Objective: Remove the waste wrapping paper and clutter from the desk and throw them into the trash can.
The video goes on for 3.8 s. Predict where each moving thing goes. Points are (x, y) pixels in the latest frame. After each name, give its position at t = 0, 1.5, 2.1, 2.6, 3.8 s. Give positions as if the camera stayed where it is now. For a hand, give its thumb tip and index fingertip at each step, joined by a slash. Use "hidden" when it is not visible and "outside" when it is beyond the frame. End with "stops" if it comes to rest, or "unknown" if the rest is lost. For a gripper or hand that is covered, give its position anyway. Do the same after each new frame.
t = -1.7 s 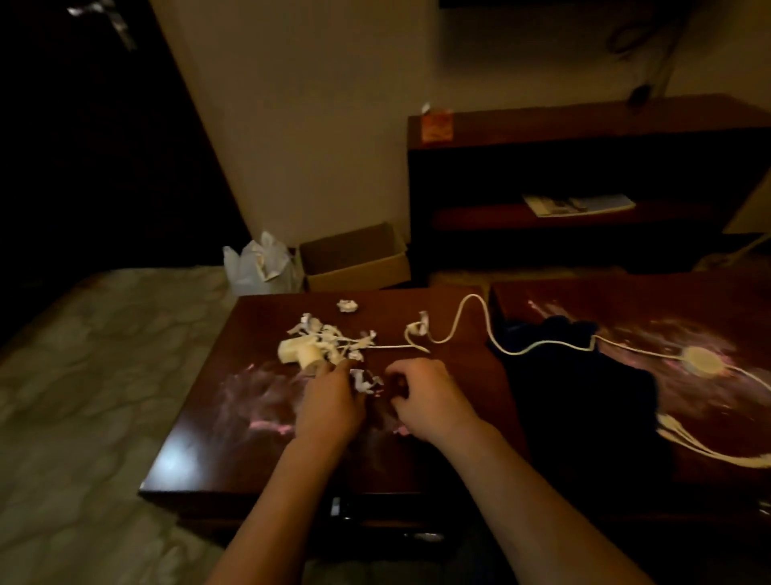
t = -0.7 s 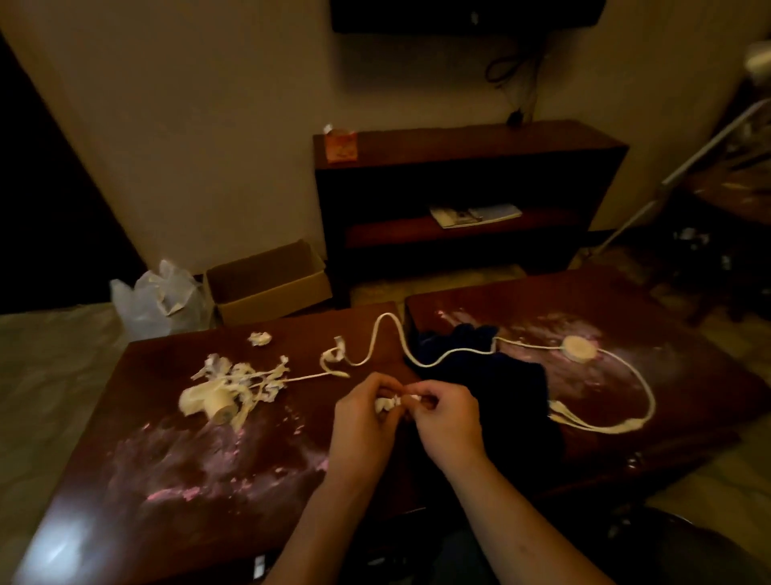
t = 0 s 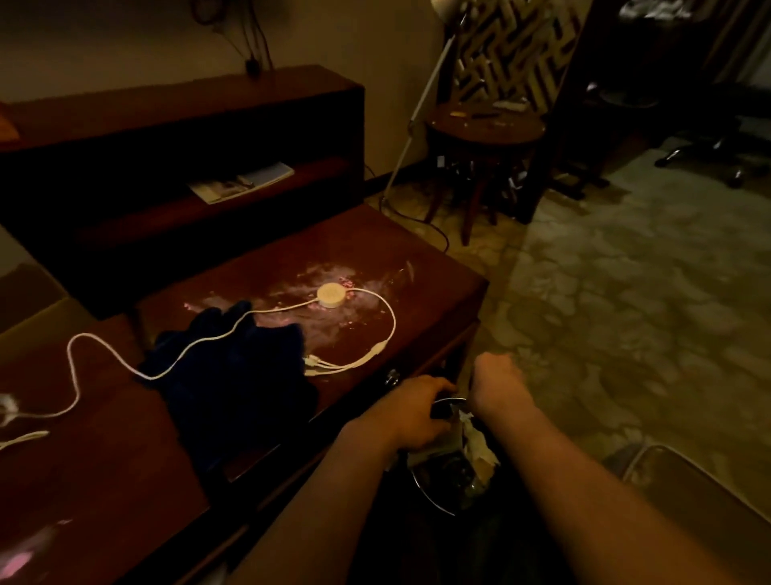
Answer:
white charging cable with plug and round hub: (211, 339) (222, 340) (209, 344) (213, 338) (193, 343)
left hand: (448, 425)/(454, 388) outside outside outside outside
right hand: (477, 392)/(478, 391) (5, 494)/outside (1, 498)/outside outside (5, 422)/(3, 410)

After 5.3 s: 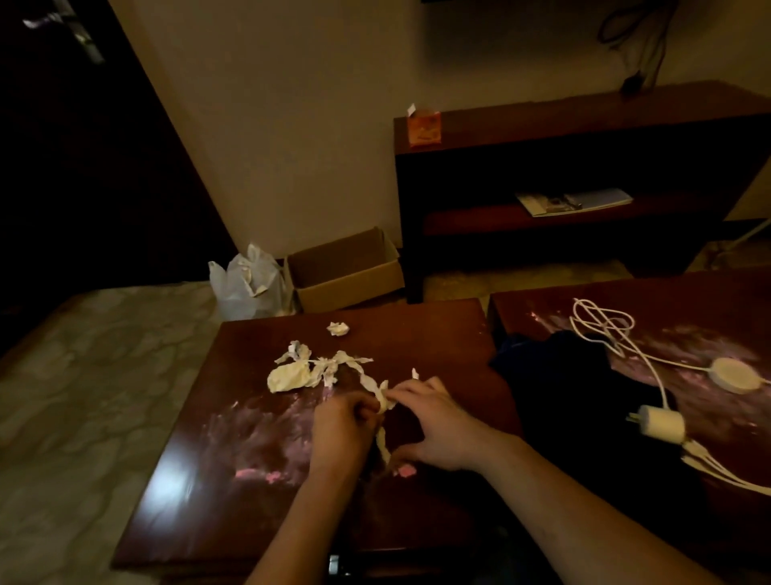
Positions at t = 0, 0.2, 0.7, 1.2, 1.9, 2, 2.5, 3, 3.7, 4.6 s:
long twisted paper strip: (382, 408) (406, 393) (677, 431) outside hidden hidden hidden hidden hidden hidden
large cream paper wad: (289, 376) (289, 376) (289, 376) (289, 376) (289, 376) (289, 376) (287, 384) (345, 390) (578, 395) hidden
left hand: (375, 418)/(382, 408) (400, 405)/(412, 397) (554, 403)/(577, 398) outside outside (699, 473)/(714, 487) (328, 393)/(309, 349) (356, 386)/(362, 377) (548, 395)/(537, 378) outside
right hand: (391, 452)/(382, 387) (406, 419)/(401, 401) (602, 428)/(601, 427) outside outside (748, 513)/(726, 513) (397, 427)/(378, 391) (395, 405)/(385, 369) (544, 404)/(540, 400) outside

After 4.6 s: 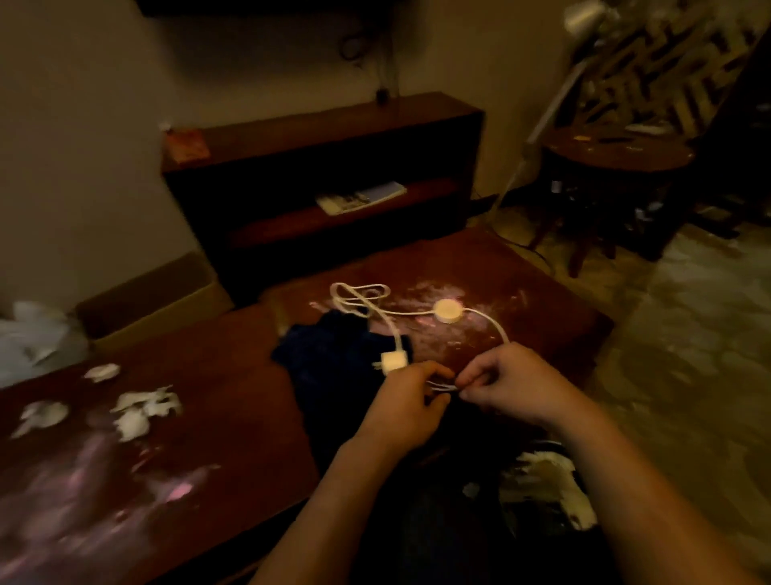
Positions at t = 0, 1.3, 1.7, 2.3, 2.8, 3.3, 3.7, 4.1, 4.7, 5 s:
ragged white paper scrap: (143, 409) (81, 435) (248, 380) hidden hidden hidden hidden hidden hidden hidden
crumpled paper scrap with a tail: (43, 415) (43, 415) (43, 415) (43, 415) (43, 415) (43, 415) (33, 451) (145, 441) (446, 402) hidden
left hand: (445, 397)/(455, 378) (129, 434)/(127, 425) (281, 376)/(278, 369) (553, 454)/(558, 427) (494, 411)/(507, 400) (45, 467)/(71, 447) outside (100, 437)/(77, 414) (427, 388)/(436, 376) (569, 447)/(575, 417)
right hand: (465, 400)/(459, 394) (154, 435)/(136, 418) (277, 402)/(278, 384) (550, 429)/(556, 420) (524, 404)/(518, 409) (106, 479)/(90, 433) (60, 482)/(44, 431) (78, 468)/(62, 442) (453, 395)/(450, 406) (557, 438)/(556, 431)

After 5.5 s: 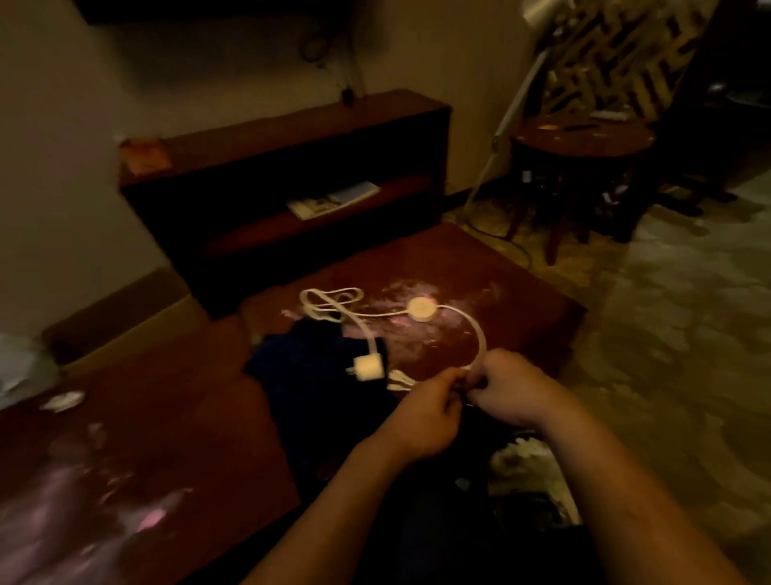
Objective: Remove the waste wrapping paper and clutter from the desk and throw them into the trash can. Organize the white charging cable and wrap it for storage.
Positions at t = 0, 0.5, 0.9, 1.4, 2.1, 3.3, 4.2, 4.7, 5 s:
white charging cable with plug and round hub: (359, 320) (359, 320) (359, 320) (359, 320) (359, 320) (331, 325) (363, 295) (354, 311) (360, 270)
small white paper ball: (64, 402) (64, 402) (27, 414) (139, 438) (451, 406) hidden hidden hidden hidden
left hand: (455, 404)/(475, 383) outside outside (53, 447)/(60, 442) (420, 388)/(429, 393) (333, 377)/(340, 347) (242, 261)/(283, 253) (162, 174)/(219, 187) unknown
right hand: (477, 395)/(473, 408) (55, 500)/(4, 431) (36, 506)/outside (63, 483)/(27, 424) (449, 407)/(443, 405) (348, 319)/(359, 288) (358, 310)/(379, 293) (379, 302)/(372, 282) (286, 328)/(296, 293)

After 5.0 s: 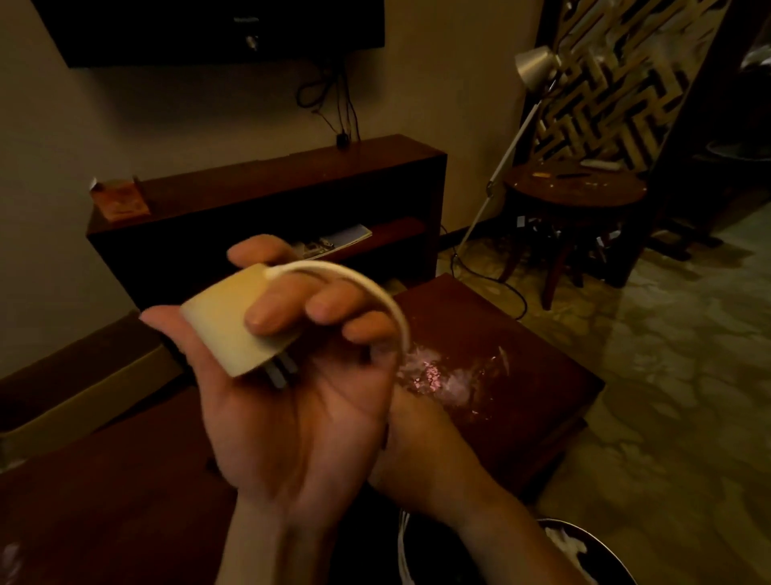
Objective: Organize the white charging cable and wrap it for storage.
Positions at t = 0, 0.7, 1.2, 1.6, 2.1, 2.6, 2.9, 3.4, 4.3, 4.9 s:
white charging cable with plug and round hub: (400, 332) (381, 352) (361, 326) (378, 326) (381, 374) (388, 377) (386, 376) (390, 388) (364, 373) (362, 387)
right hand: (336, 436)/(346, 387) (467, 360)/(464, 394) (453, 342)/(468, 362) (493, 322)/(511, 343) (408, 336)/(387, 366) (395, 379)/(400, 352) (407, 367)/(393, 355) (403, 365)/(390, 375) (358, 383)/(348, 360) (431, 327)/(403, 300)

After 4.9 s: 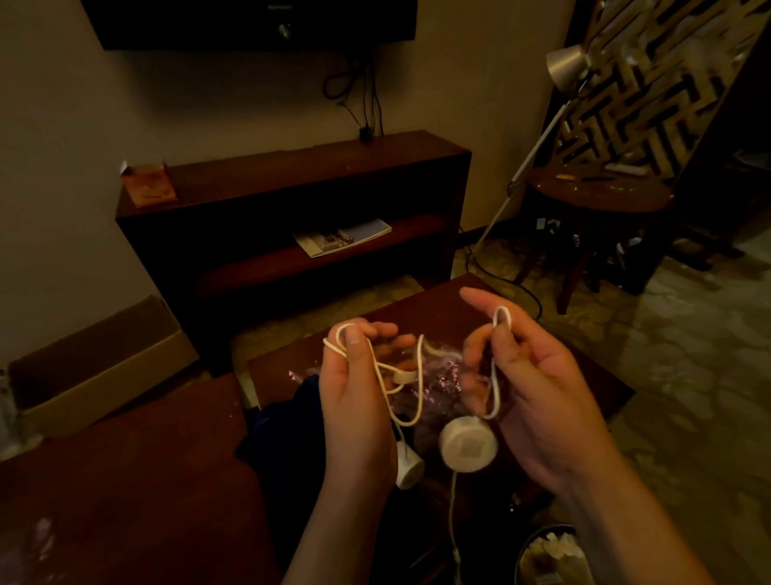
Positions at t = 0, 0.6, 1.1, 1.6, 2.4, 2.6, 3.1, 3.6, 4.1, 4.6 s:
white charging cable with plug and round hub: (419, 386) (422, 389) (421, 375) (399, 358) (360, 373) (376, 375) (373, 376) (394, 369) (391, 367) (415, 384)
left hand: (351, 326)/(384, 327) (354, 324)/(364, 328) (402, 334)/(429, 333) (393, 332)/(414, 323) (338, 324)/(392, 349) (350, 322)/(411, 347) (380, 323)/(422, 360) (400, 330)/(438, 357) (394, 331)/(413, 356) (429, 346)/(455, 371)
right hand: (491, 328)/(462, 299) (497, 323)/(467, 348) (429, 344)/(416, 346) (432, 339)/(389, 334) (498, 326)/(467, 316) (447, 353)/(429, 362) (456, 408)/(447, 380) (474, 349)/(470, 342) (435, 391)/(433, 377) (438, 377)/(429, 381)

